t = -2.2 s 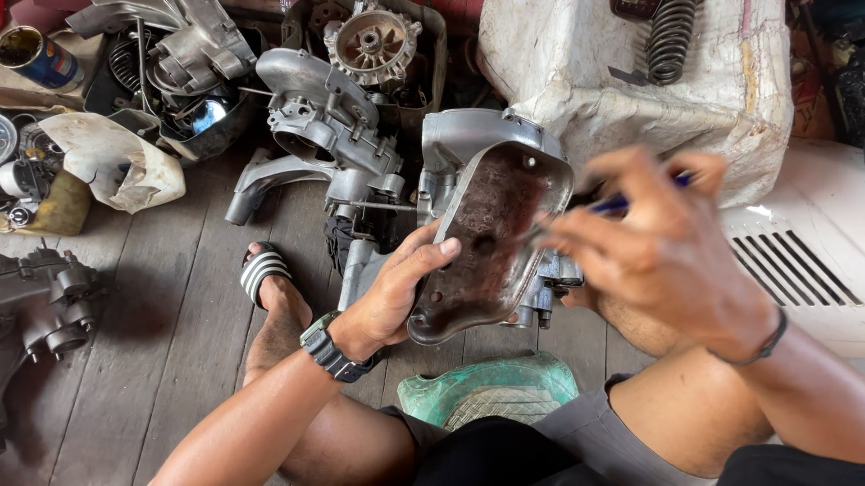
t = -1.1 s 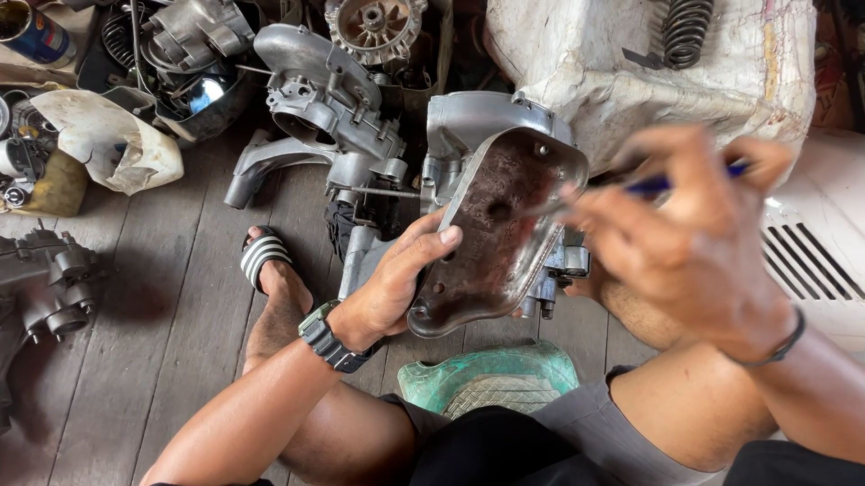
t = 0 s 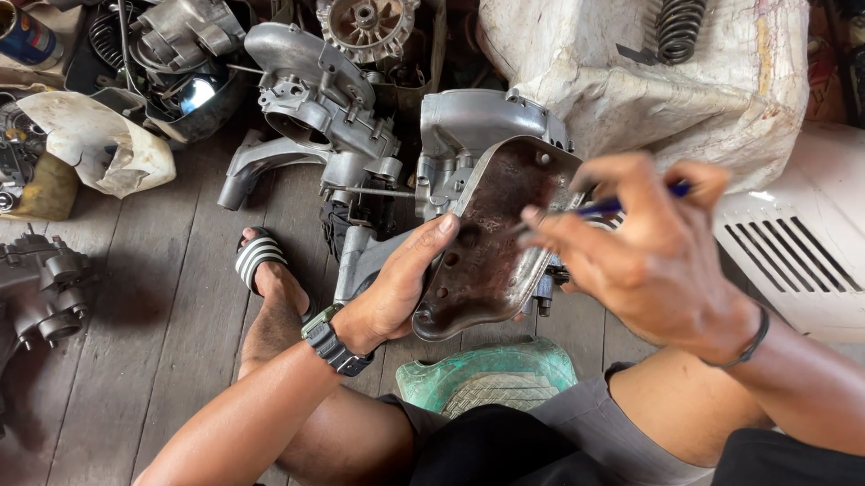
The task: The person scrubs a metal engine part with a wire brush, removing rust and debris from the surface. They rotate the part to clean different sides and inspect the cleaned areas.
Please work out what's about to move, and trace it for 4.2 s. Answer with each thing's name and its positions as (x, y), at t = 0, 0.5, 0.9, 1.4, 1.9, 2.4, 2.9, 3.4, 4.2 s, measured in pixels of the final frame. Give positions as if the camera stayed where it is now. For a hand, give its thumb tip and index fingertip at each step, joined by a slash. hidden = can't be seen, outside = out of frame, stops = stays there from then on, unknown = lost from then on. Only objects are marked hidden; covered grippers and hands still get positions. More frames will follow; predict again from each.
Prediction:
rusty metal engine cover: (495, 238) (499, 240) (496, 238) (499, 229) (493, 212) (503, 215) (472, 191) (451, 180) (445, 180)
blue-handled wire brush: (578, 212) (604, 188) (559, 225) (555, 230) (544, 237) (528, 253) (532, 276) stops
left hand: (453, 219)/(494, 227) (456, 219)/(499, 231) (455, 217)/(500, 227) (454, 214)/(496, 226) (441, 205)/(489, 213) (455, 220)/(498, 205) (437, 241)/(455, 163) (439, 238)/(438, 150) (443, 247)/(425, 129)
right hand: (530, 239)/(533, 213) (545, 200)/(558, 185) (512, 249)/(516, 229) (504, 252)/(517, 232) (498, 266)/(505, 243) (489, 266)/(488, 262) (507, 265)/(526, 274) (564, 295)/(529, 275) (544, 288)/(509, 263)

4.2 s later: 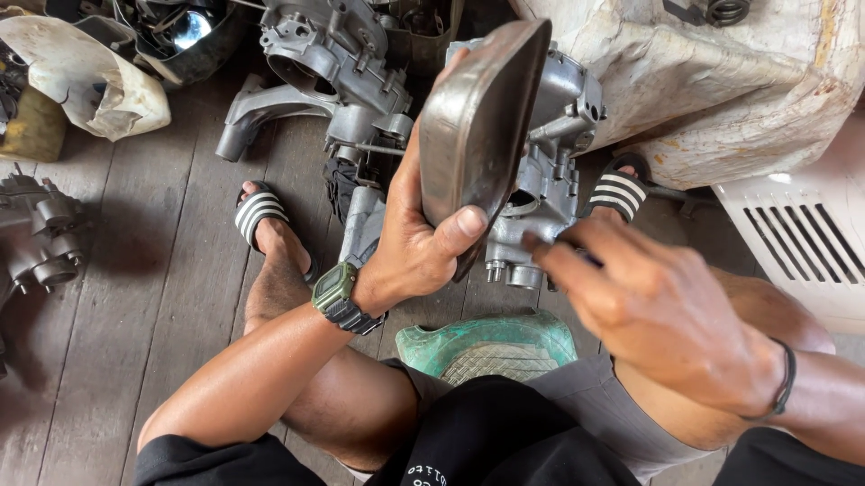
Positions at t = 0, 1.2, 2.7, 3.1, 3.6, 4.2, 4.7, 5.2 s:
blue-handled wire brush: (561, 246) (569, 233) (572, 208) (568, 218) (559, 215) (585, 199) (575, 231) (601, 193)
left hand: (478, 216)/(461, 76) (476, 229)/(463, 85) (472, 209)/(464, 82) (473, 209)/(461, 80) (464, 202)/(467, 113) (468, 210)/(457, 82) (475, 222)/(472, 94) (477, 208)/(485, 126)
right hand: (571, 265)/(536, 236) (568, 250)/(549, 222) (573, 221)/(558, 200) (559, 236)/(560, 218) (549, 236)/(558, 218) (595, 211)/(569, 193) (551, 240)/(544, 221) (620, 208)/(583, 197)

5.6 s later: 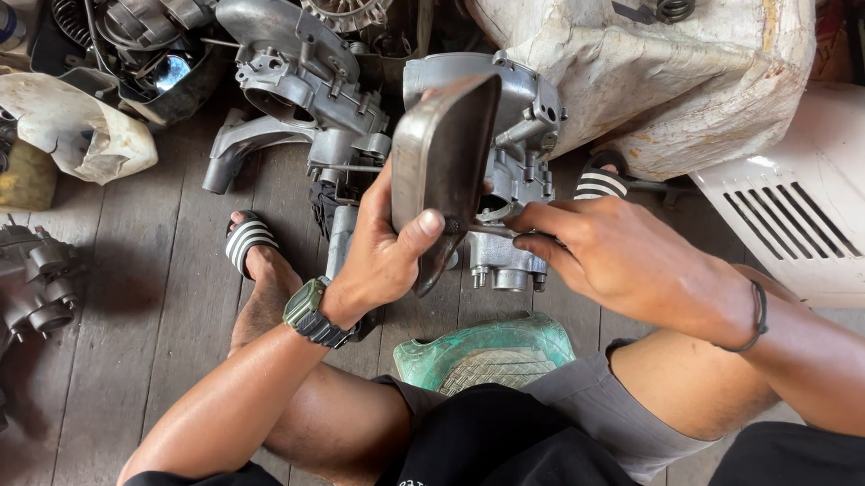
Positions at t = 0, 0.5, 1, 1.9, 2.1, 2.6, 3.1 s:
rusty metal engine cover: (443, 173) (452, 169) (474, 193) (482, 220) (491, 227) (510, 244) (517, 235)
blue-handled wire brush: (541, 236) (564, 190) (579, 191) (589, 178) (587, 203) (596, 216) (609, 189)
left hand: (436, 216)/(447, 136) (447, 206)/(456, 158) (465, 204)/(482, 166) (444, 199)/(510, 216) (459, 204)/(514, 213) (474, 197)/(540, 247) (470, 187)/(554, 228)
right hand: (522, 248)/(521, 236) (568, 192)/(553, 192) (585, 194)/(569, 200) (580, 201)/(589, 189) (579, 231)/(581, 206) (573, 240)/(574, 219) (588, 194)/(608, 181)

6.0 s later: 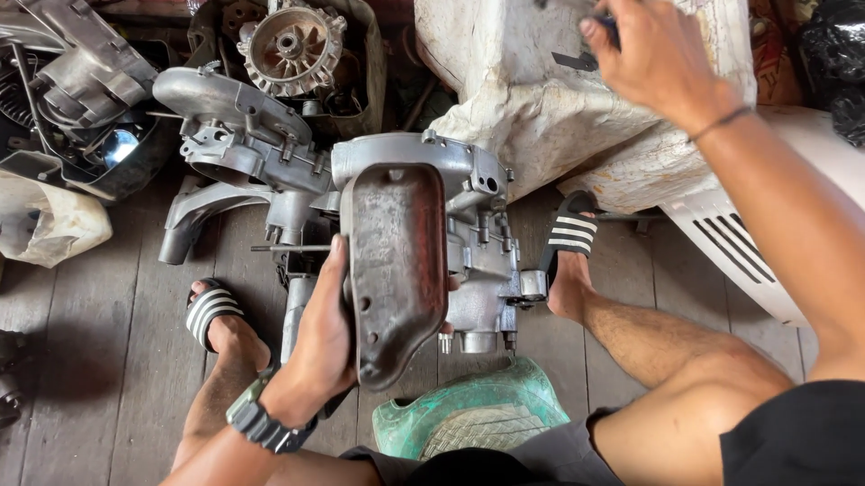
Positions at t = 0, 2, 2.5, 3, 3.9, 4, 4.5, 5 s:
rusty metal engine cover: (396, 270) (396, 256) (396, 261) (397, 252) (451, 320) (454, 318) stops
blue-handled wire brush: (603, 23) hidden hidden outside (559, 229) (537, 279) (539, 261) (533, 292)
left hand: (339, 241)/(426, 248) (337, 221)/(431, 235) (338, 228)/(430, 243) (344, 220)/(429, 234) (409, 277)/(487, 318) (415, 276)/(489, 305) (421, 273)/(495, 310) (427, 278)/(502, 311)
right hand: (579, 27)/(599, 39) outside/(620, 4) unknown

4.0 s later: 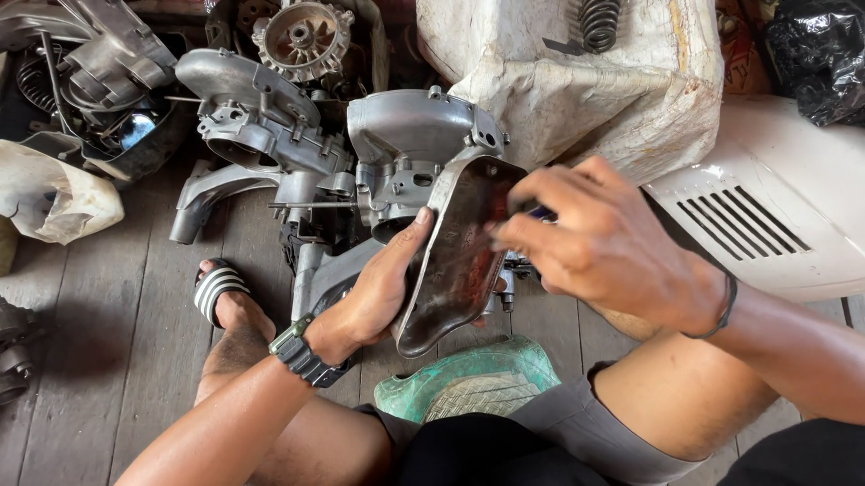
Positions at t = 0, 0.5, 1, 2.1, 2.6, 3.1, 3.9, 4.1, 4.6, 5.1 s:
blue-handled wire brush: (534, 216) (536, 185) (531, 217) (533, 219) (560, 165) (531, 213) (561, 155) (562, 158) (571, 170) (566, 176)
left hand: (425, 210)/(490, 244) (430, 209)/(496, 252) (436, 212)/(502, 252) (423, 207)/(498, 243) (421, 204)/(500, 255) (405, 198)/(492, 231) (405, 199)/(501, 239) (410, 198)/(503, 241) (417, 205)/(500, 241) (419, 206)/(500, 252)
right hand: (512, 239)/(503, 226) (502, 206)/(504, 203) (490, 259)/(499, 230) (504, 238)/(510, 229) (526, 168)/(546, 171) (515, 219)/(528, 216) (551, 151)/(544, 157) (555, 147)/(547, 161) (565, 173)/(553, 172) (552, 188)/(553, 174)

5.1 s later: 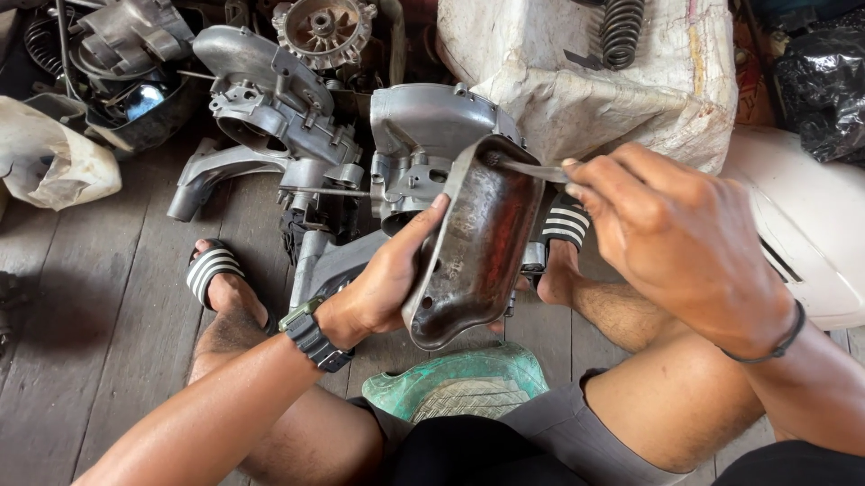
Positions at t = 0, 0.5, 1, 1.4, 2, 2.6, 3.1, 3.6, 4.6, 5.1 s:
rusty metal engine cover: (476, 243) (475, 247) (474, 249) (471, 245) (462, 234) (468, 246) (470, 247) (450, 222) (454, 219) (444, 217)
blue-handled wire brush: (592, 180) (599, 168) (599, 174) (602, 182) (598, 175) (592, 176) (577, 184) (559, 200) (558, 202) (621, 48)
left hand: (444, 196)/(518, 250) (445, 197)/(524, 245) (446, 202)/(517, 241) (440, 196)/(513, 238) (422, 188)/(508, 219) (435, 197)/(517, 231) (440, 197)/(519, 238) (399, 183)/(487, 205) (413, 186)/(485, 208) (396, 174)/(484, 195)
right hand: (577, 190)/(579, 176) (607, 171)/(585, 174) (595, 179)/(581, 177) (596, 192)/(588, 180) (587, 190)/(575, 161) (581, 181)/(573, 171) (562, 196)/(558, 182) (540, 222)/(542, 201) (545, 221)/(547, 200) (610, 49)/(626, 51)

